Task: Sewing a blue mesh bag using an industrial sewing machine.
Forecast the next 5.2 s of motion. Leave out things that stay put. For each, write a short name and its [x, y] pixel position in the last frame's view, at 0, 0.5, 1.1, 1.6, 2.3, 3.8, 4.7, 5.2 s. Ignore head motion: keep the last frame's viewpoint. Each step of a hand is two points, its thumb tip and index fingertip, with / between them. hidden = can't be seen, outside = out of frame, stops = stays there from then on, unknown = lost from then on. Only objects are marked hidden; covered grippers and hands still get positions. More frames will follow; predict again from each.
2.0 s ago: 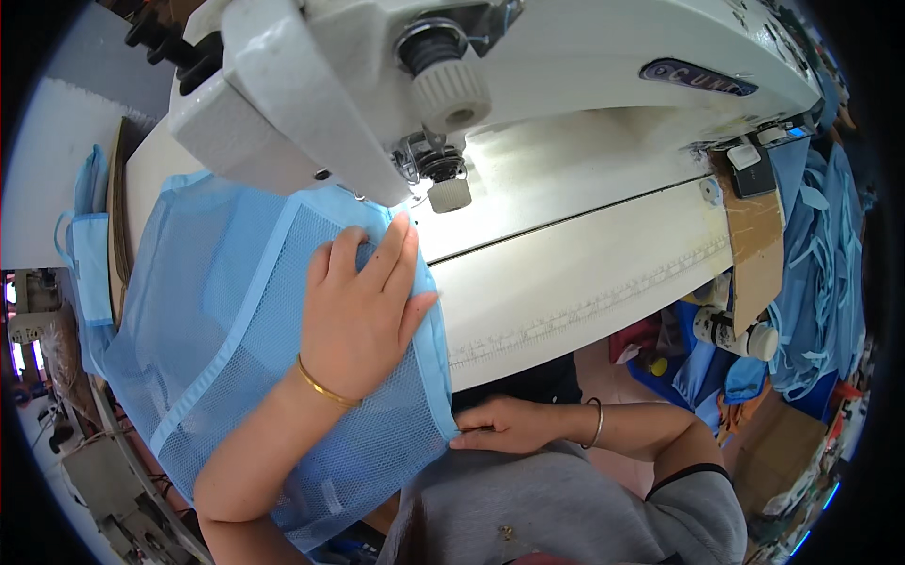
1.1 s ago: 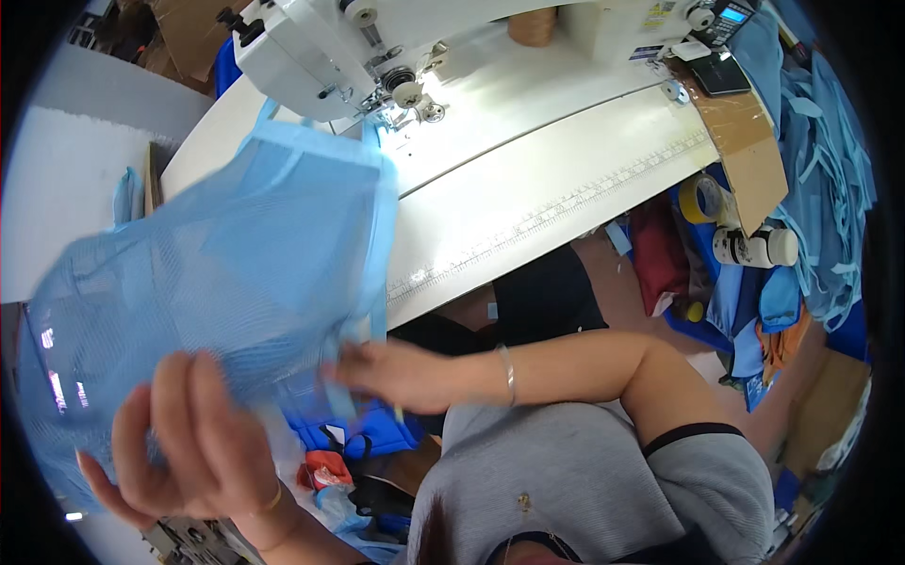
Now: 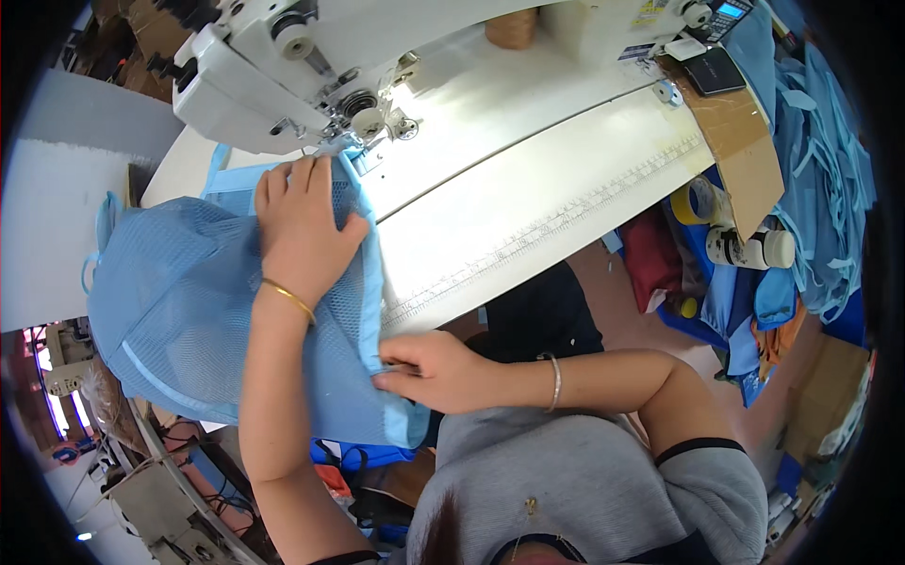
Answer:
blue mesh bag: [233, 304] [225, 298] [237, 311] [267, 328] [273, 318] [258, 317] [254, 305] [246, 288]
thread snips: [431, 347] [399, 303] [396, 367] [464, 365] [468, 366] [470, 364] hidden hidden
left hand: [338, 211]/[323, 159] [345, 220]/[327, 218] [366, 226]/[364, 220] [384, 221]/[382, 183] [381, 230]/[380, 180] [389, 284]/[391, 254] [394, 269]/[387, 233] [377, 232]/[370, 198]
right hand: [376, 384]/[394, 378] [367, 301]/[341, 278] [357, 317]/[347, 337] [431, 376]/[456, 373] [448, 388]/[463, 379] [446, 391]/[438, 383] [452, 395]/[458, 387] [449, 398]/[451, 386]

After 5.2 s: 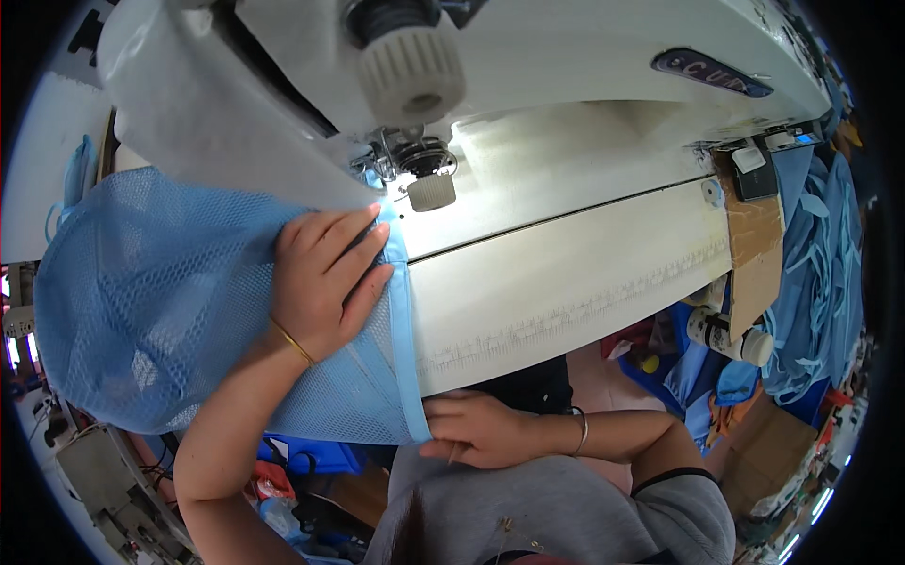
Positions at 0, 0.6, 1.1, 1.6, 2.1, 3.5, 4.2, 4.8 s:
blue mesh bag: [219, 311] [218, 306] [224, 293] [212, 276] [209, 285] [207, 237] hidden hidden
blue mesh bag: hidden hidden hidden hidden hidden [828, 190] [808, 162] [839, 233]
left hand: [381, 273]/[382, 233] [406, 322]/[402, 273] [399, 302]/[399, 250] [388, 264]/[386, 213] [390, 257]/[384, 213] [374, 276]/[351, 184] [210, 311]/[189, 285] [315, 345]/[306, 313]
right hand: [427, 452]/[430, 441] [427, 441]/[429, 454] [434, 431]/[436, 444] [430, 430]/[420, 444] [443, 424]/[435, 438] [471, 196]/[435, 199] [790, 169]/[792, 196] unknown

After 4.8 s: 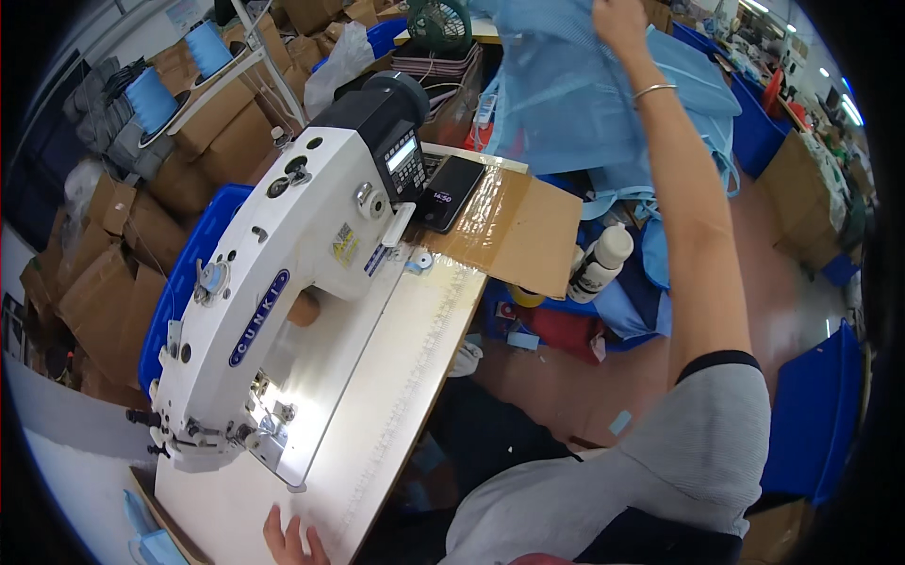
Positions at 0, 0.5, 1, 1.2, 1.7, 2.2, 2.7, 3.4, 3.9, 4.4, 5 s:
blue mesh bag: [566, 85] [564, 191] [486, 525] outside outside outside outside [255, 547] [249, 530] [246, 519] [248, 518]
left hand: [315, 529]/[299, 516] [499, 398]/[479, 343] [226, 484]/[238, 478] [196, 563]/[205, 559] unknown

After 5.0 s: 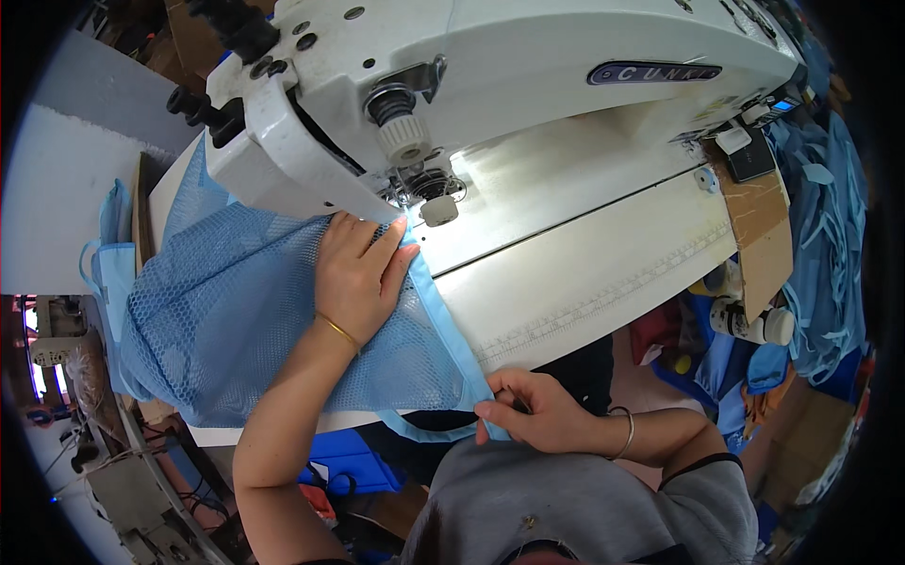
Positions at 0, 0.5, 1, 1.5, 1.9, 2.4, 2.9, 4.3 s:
blue mesh bag: [276, 311] [272, 311] [274, 304] [272, 304] [271, 300] [261, 294] [263, 312] [256, 288]
thread snips: [518, 404] [521, 397] [524, 400] [523, 401] [516, 414] [501, 416] [525, 404] [496, 421]
left hand: [412, 251]/[400, 230] [413, 242]/[397, 231] [417, 242]/[403, 217] [414, 240]/[397, 226] [448, 334]/[434, 284] [423, 318]/[422, 272] [384, 451]/[388, 446] [455, 414]/[466, 390]
right hand: [482, 410]/[476, 408] [484, 399]/[476, 398] [488, 404]/[482, 406] [485, 404]/[481, 408] [485, 425]/[484, 432] [474, 430]/[469, 431] [466, 436]/[435, 459] [467, 429]/[463, 438]

